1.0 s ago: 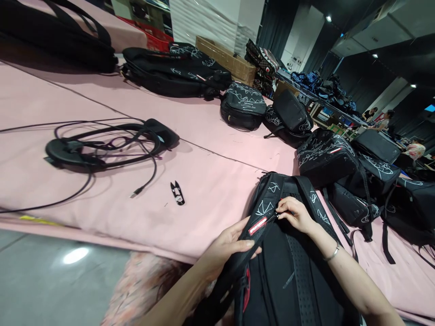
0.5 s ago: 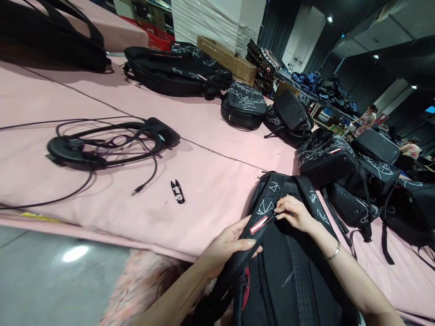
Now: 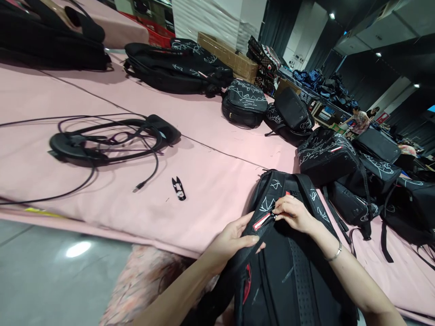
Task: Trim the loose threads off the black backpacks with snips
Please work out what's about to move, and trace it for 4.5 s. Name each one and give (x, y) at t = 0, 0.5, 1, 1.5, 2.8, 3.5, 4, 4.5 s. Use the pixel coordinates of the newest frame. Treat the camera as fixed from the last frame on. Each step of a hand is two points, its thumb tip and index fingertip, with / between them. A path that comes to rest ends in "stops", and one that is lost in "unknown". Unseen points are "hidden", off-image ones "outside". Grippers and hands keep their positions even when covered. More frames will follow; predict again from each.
black backpack with white line pattern: (290, 256) (292, 259) (292, 260) (300, 257) hidden (278, 229) (276, 247) (270, 242)
black thread snips with red tag: (272, 216) (276, 214) (273, 217) (287, 218) (311, 244) (350, 296) (327, 284) (322, 282)
left hand: (262, 239)/(267, 215) (265, 238)/(269, 213) (269, 240)/(272, 215) (280, 235)/(278, 209) unknown
right hand: (275, 219)/(275, 215) (279, 217)/(278, 213) (276, 222)/(276, 218) (293, 223)/(292, 218) (322, 247)/(321, 243) (343, 298)/(338, 278) (309, 297)/(314, 267) (302, 295)/(307, 262)

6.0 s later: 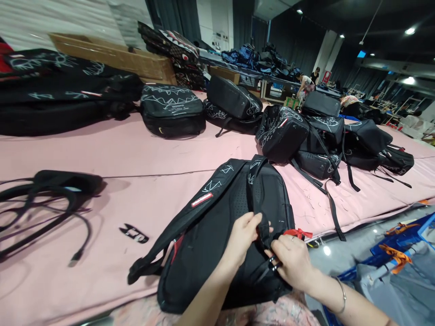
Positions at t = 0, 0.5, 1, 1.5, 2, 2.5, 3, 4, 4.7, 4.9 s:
black thread snips with red tag: (273, 262) (282, 227) (273, 227) (270, 231) (273, 225) (271, 225) (283, 215) (276, 226) (281, 220) (280, 241)
left hand: (264, 214)/(261, 223) (253, 220)/(260, 220) (256, 220)/(255, 224) (258, 220)/(257, 226) (257, 220)/(256, 225) (258, 221)/(254, 227) (261, 221)/(261, 227) (260, 222)/(257, 229) (260, 221)/(259, 227) (262, 220)/(254, 231)
right hand: (274, 250)/(273, 254) (286, 229)/(282, 222) (279, 226)/(276, 226) (276, 232)/(272, 230) (279, 229)/(275, 224) (277, 228)/(273, 223) (282, 217)/(279, 216) (280, 228)/(277, 224) (279, 230)/(274, 217) (278, 235)/(261, 240)

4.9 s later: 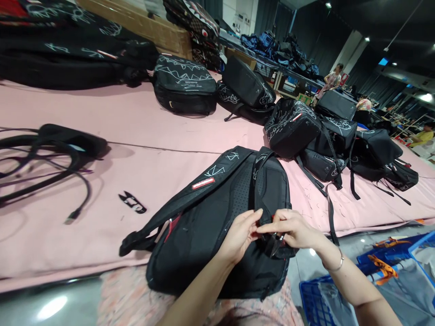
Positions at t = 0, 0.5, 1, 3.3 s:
black backpack with white line pattern: (222, 226) (223, 226) (222, 226) (218, 242)
black thread snips with red tag: (280, 236) (303, 196) (277, 225) (262, 240)
left hand: (265, 212)/(254, 222) (263, 213)/(260, 220) (264, 214)/(260, 220) (190, 254)/(199, 265)
right hand: (279, 230)/(262, 232) (291, 198)/(290, 201) (280, 228)/(276, 222) (267, 248)/(261, 237)

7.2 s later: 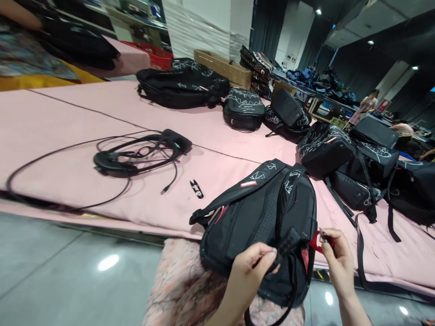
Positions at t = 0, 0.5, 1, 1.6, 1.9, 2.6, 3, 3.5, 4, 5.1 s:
black backpack with white line pattern: (264, 226) (266, 228) (286, 232) (293, 235) (290, 235) (291, 232) (285, 234) (283, 240) (283, 239) (290, 229)
black thread snips with red tag: (325, 238) (309, 260) (343, 266) (376, 256) (333, 268) (340, 242) (319, 229) (273, 205) (265, 203) (343, 231)
left hand: (275, 257)/(275, 266) (222, 302)/(220, 317) (215, 218)/(215, 216) (218, 215)/(226, 213) (242, 229)/(247, 215) unknown
right hand: (322, 244)/(321, 235) (312, 260)/(303, 242) (347, 247)/(346, 253) (357, 252)/(359, 247) (327, 262)/(319, 250) (334, 239)/(338, 223) (319, 234)/(319, 219) (276, 207)/(278, 204) (269, 204)/(269, 203) (340, 225)/(331, 225)

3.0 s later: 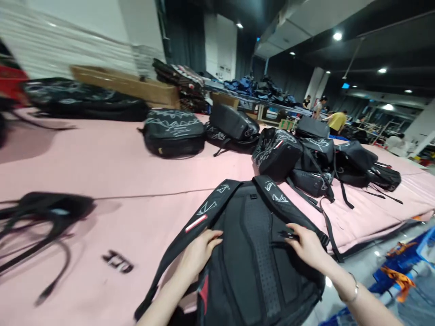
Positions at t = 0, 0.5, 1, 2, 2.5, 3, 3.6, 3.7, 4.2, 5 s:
black backpack with white line pattern: (258, 258) (259, 265) (258, 264) (262, 250) (247, 267) (241, 277) (244, 266) (241, 264) (252, 244) (294, 238)
black thread snips with red tag: (290, 235) (237, 233) (227, 235) (312, 225) (306, 233) (299, 235) (291, 228) (287, 217) (264, 204) (301, 205)
left hand: (222, 236)/(225, 234) (216, 239)/(218, 242) (216, 240)/(218, 241) (238, 261)/(230, 256) unknown
right hand: (290, 240)/(287, 225) (240, 234)/(242, 230) (231, 234)/(232, 233) (308, 221)/(302, 223) (302, 231)/(295, 231) (295, 233)/(289, 233) (292, 227)/(287, 222) (289, 219)/(282, 210) (257, 202)/(251, 207) (287, 221)/(273, 222)

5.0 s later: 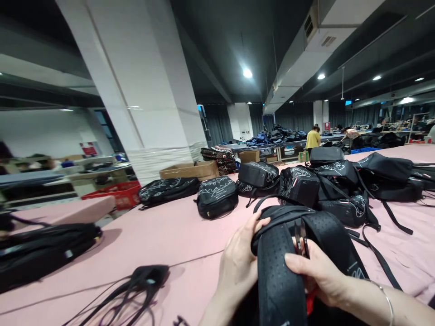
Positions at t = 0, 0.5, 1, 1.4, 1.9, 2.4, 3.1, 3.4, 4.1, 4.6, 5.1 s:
black backpack with white line pattern: (302, 276) (285, 276) (288, 278) (287, 279) (297, 278) (306, 278) (309, 281) (308, 283) (308, 280) (306, 282) (306, 285)
black thread snips with red tag: (300, 243) (298, 302) (341, 256) (325, 267) (345, 256) (362, 234) (299, 246) (308, 220) (296, 225) (293, 224) (291, 225)
left hand: (264, 246)/(260, 214) (247, 252)/(238, 230) (244, 256)/(242, 235) (243, 258)/(242, 231) (247, 257)/(260, 266) (280, 265)/(281, 249) (294, 272)/(298, 256) (292, 271)/(296, 255) (292, 271)/(293, 254) stops
right hand: (285, 260)/(284, 263) (295, 298)/(282, 298) (325, 270)/(329, 274) (306, 269)/(311, 276) (331, 263)/(331, 268) (346, 235)/(343, 232) (300, 231)/(288, 244) (295, 222)/(294, 232) (298, 223)/(296, 220) (291, 223)/(292, 223) (292, 222)/(292, 223)

